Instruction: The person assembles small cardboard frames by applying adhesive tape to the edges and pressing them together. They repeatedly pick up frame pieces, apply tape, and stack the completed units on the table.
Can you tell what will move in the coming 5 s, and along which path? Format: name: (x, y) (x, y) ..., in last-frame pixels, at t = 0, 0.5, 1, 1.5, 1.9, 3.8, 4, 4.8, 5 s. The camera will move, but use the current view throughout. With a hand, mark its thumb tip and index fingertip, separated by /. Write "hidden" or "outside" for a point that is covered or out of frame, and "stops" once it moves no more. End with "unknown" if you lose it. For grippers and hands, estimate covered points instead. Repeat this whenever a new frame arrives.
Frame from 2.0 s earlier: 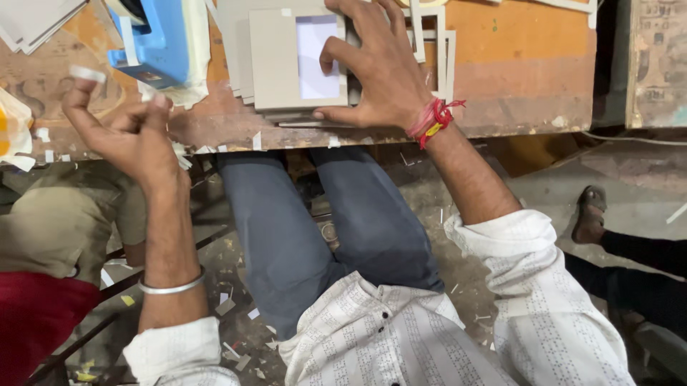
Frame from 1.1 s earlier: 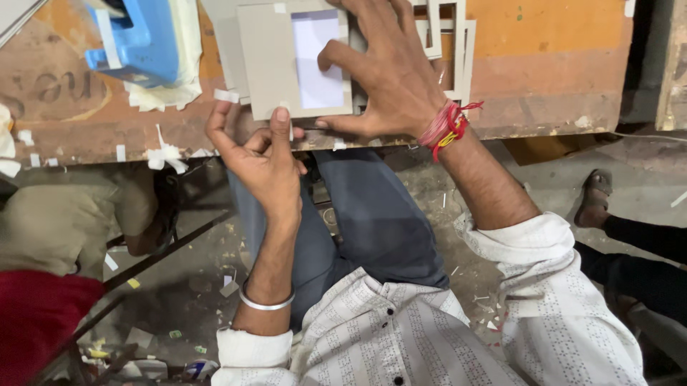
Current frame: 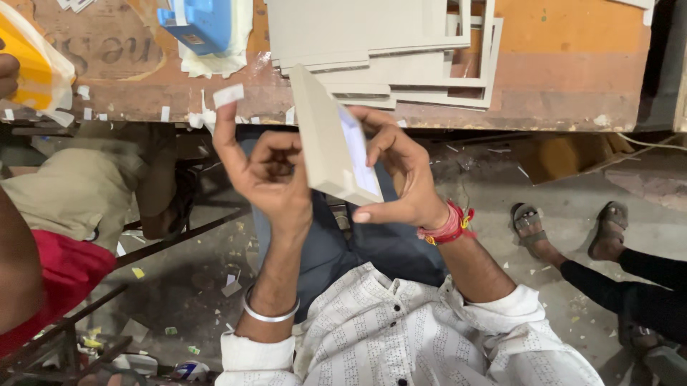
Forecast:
folded grey cardboard box with window: (335, 139) (346, 69) outside outside outside hidden hidden hidden hidden
small strip of white tape: (229, 95) (225, 4) outside (233, 32) (248, 42) (257, 46) (257, 44) (269, 45) (278, 47)
left hand: (311, 144)/(229, 107) (299, 65)/(224, 39) (302, 41)/(239, 2) (276, 55)/(226, 33) (283, 59)/(236, 40) (292, 55)/(267, 44) stops
right hand: (357, 214)/(370, 164) (327, 189)/(368, 130) (356, 149)/(365, 123) (344, 30)/outside (342, 25)/outside unknown

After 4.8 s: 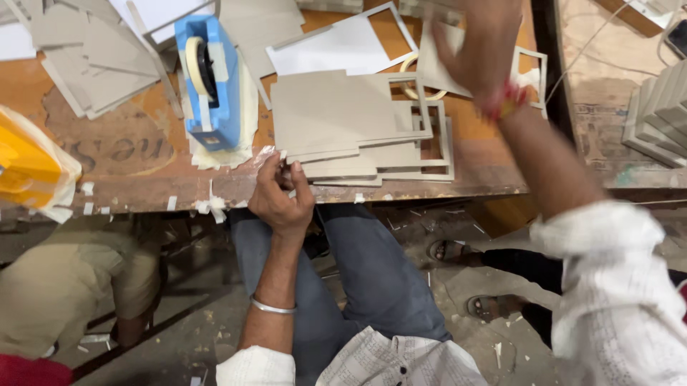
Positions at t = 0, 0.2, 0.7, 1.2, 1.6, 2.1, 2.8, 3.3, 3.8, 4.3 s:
grey die-cut cardboard blank with window: (349, 110) (349, 110) (364, 124) (351, 155) (330, 166) (364, 212) (399, 300) (388, 246) (393, 284) (452, 177)
small strip of white tape: (279, 154) (286, 155) (282, 154) (242, 162) (245, 159) (253, 167) (344, 206) (277, 170) (347, 198) (343, 241)
left hand: (295, 161)/(277, 154) (298, 162)/(280, 153) (301, 165)/(280, 155) (295, 177)/(245, 168) (294, 180)/(246, 162) (318, 205)/(256, 175) (350, 287)/(346, 208) (316, 230)/(281, 175) (371, 274)/(345, 203) (371, 242)/(338, 223)
right hand: (431, 29)/(438, 16) (414, 145)/(414, 133) (427, 166)/(425, 157) (381, 240)/(389, 224) (365, 270)/(365, 243) (414, 195)/(435, 158) (455, 284)/(445, 255) (428, 216)/(435, 214) (406, 228)/(411, 226) (402, 215)/(406, 209)

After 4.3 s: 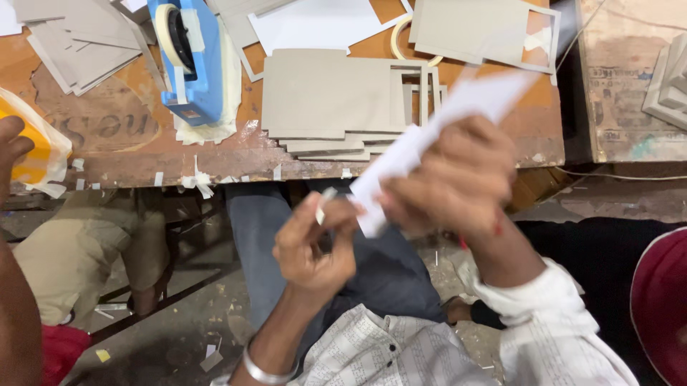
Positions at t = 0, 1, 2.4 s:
grey die-cut cardboard blank with window: (440, 139) (368, 75) (367, 78)
small strip of white tape: (321, 211) (316, 86) hidden
left hand: (355, 213)/(312, 192) (359, 135)/(309, 86) (357, 128)/(338, 146)
right hand: (383, 183)/(387, 176) (357, 136)/(356, 91) (343, 140)/(349, 97)

